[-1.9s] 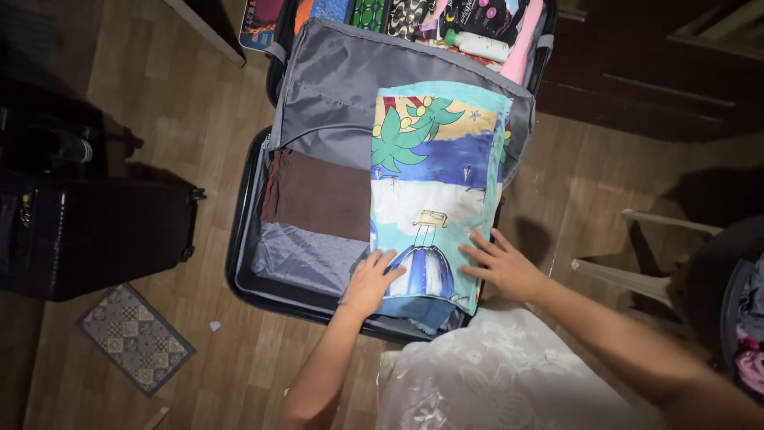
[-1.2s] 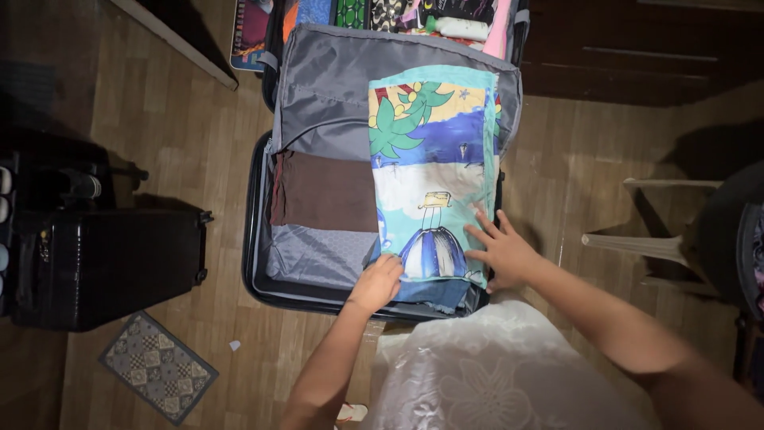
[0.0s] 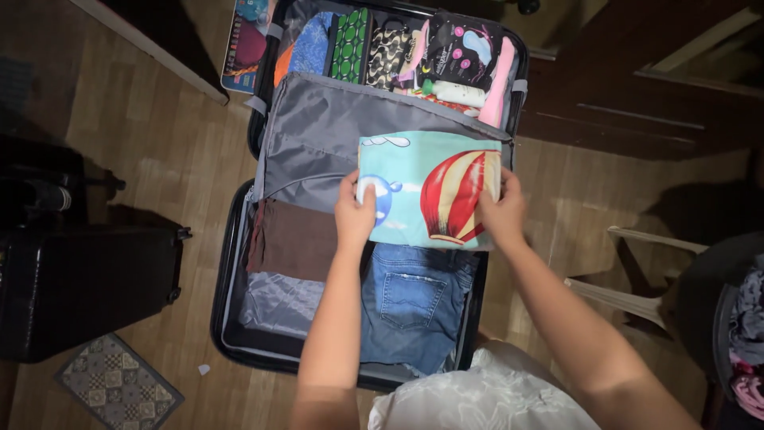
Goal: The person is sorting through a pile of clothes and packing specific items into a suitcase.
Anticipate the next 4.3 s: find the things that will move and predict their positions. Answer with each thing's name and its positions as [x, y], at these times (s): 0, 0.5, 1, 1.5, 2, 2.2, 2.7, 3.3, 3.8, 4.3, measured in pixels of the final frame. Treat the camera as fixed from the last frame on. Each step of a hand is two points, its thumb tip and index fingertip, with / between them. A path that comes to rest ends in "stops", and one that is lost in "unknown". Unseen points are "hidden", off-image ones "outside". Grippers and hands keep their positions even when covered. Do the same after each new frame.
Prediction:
turquoise balloon-print cloth: [430, 191] [430, 186] [397, 250] [305, 261] [285, 254] [273, 248] [278, 242] [286, 238] [272, 234] [287, 231]
left hand: [372, 184]/[360, 170] [381, 193]/[358, 184] [339, 238]/[350, 229] [262, 259]/[262, 245] [247, 250]/[237, 227] [279, 248]/[278, 227] [293, 234]/[271, 196] [298, 259]/[281, 230] [320, 273]/[314, 244] [402, 312]/[397, 292]
right hand: [482, 188]/[498, 167] [467, 195]/[496, 178] [440, 237]/[430, 230] [350, 272]/[348, 260] [338, 249]/[361, 231] [316, 259]/[323, 236] [304, 248]/[318, 209] [312, 296]/[299, 264] [364, 323]/[362, 297] [515, 396]/[528, 372]

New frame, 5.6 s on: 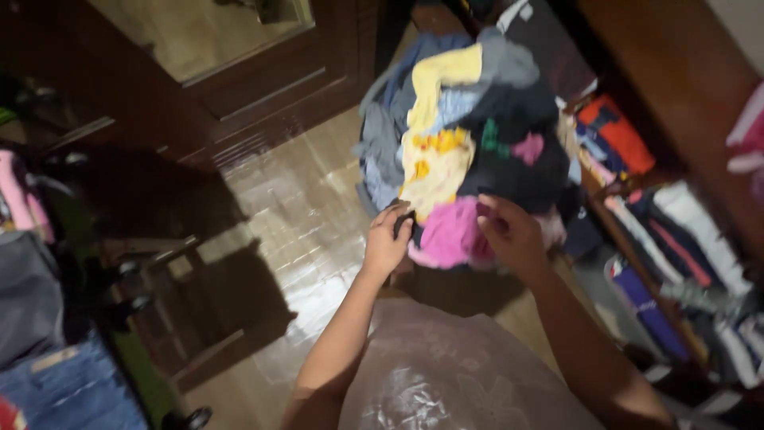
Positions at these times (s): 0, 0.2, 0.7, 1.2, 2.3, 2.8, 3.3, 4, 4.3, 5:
pale yellow garment: [439, 76] [439, 76] [441, 86] [467, 106] [448, 56] [448, 56] [448, 56] [448, 56] hidden hidden
cream and orange patterned garment: [434, 167] [434, 167] [443, 137] [430, 97] [430, 97] [463, 144] [452, 180] stops
light gray garment: [380, 161] [380, 161] [380, 161] [366, 126] [384, 168] [385, 158] [366, 125] [341, 6] stops
navy blue garment: [418, 57] [418, 57] [418, 57] [418, 57] [418, 57] [418, 57] [385, 54] [407, 76] [403, 80] [410, 78]
dark gray garment: [408, 105] [408, 105] [408, 105] [408, 105] [408, 105] [408, 105] [415, 59] [460, 41] [433, 19] [433, 19]
left hand: [410, 224]/[406, 209] [431, 184]/[418, 162] [466, 162]/[452, 144] [381, 114]/[359, 112] [413, 180]/[397, 171] [458, 158]/[453, 152] [385, 89]/[368, 83] [457, 90]/[453, 67] [417, 62]/[419, 72] [382, 100]/[364, 100]
right hand: [482, 221]/[486, 199] [482, 169]/[482, 150] [435, 86]/[425, 46] [459, 109]/[460, 102] [432, 155]/[436, 155] [422, 155]/[394, 157] [419, 158]/[419, 158] [425, 58]/[425, 59] [425, 101]/[428, 108] [418, 96]/[419, 101]

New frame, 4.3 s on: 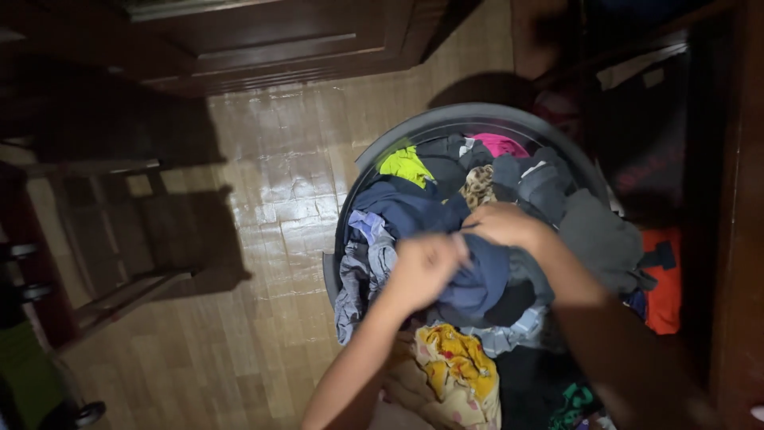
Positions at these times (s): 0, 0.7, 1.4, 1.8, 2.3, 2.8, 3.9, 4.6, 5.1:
neon yellow shirt: [406, 166] [400, 160] [406, 193] [413, 245] [432, 343] outside outside outside outside
navy blue garment: [442, 239] [451, 251] [454, 270] [470, 307] [380, 263] outside stops
dark gray garment: [525, 191] [525, 191] [457, 179] [471, 234] [526, 297] [555, 282] [534, 253] stops
left hand: [466, 252]/[465, 249] [417, 179]/[396, 161] [437, 229]/[437, 206] [442, 330]/[447, 314] outside outside [431, 378]/[432, 364] outside outside
right hand: [464, 232]/[465, 229] [456, 238]/[456, 231] [460, 237]/[462, 231] [480, 266]/[476, 255] [506, 268]/[499, 248] [572, 252]/[573, 235] outside outside outside

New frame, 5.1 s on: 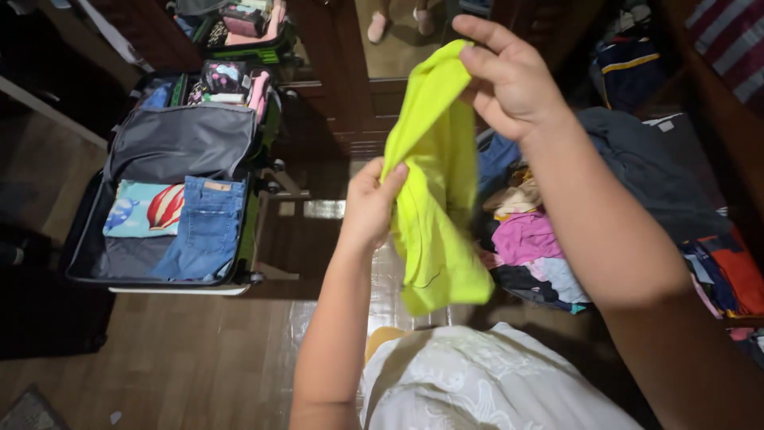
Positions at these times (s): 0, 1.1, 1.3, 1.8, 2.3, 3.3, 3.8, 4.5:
neon yellow shirt: [436, 185] [255, 190] [279, 198] [350, 251] [328, 207] [343, 235] [331, 239] [339, 256]
left hand: [405, 166]/[410, 164] [247, 171]/[250, 176] [252, 177]/[250, 186] [184, 247]/[188, 226] [139, 187]/[145, 173] [167, 242]/[171, 223] [130, 224]/[192, 205] [231, 236]/[246, 224]
right hand: [467, 54]/[460, 31] [273, 254]/[296, 215] [305, 238]/[311, 217] [511, 153]/[515, 141] [530, 115]/[516, 106] [531, 168]/[534, 152] [491, 170]/[483, 171] [459, 201]/[452, 187]

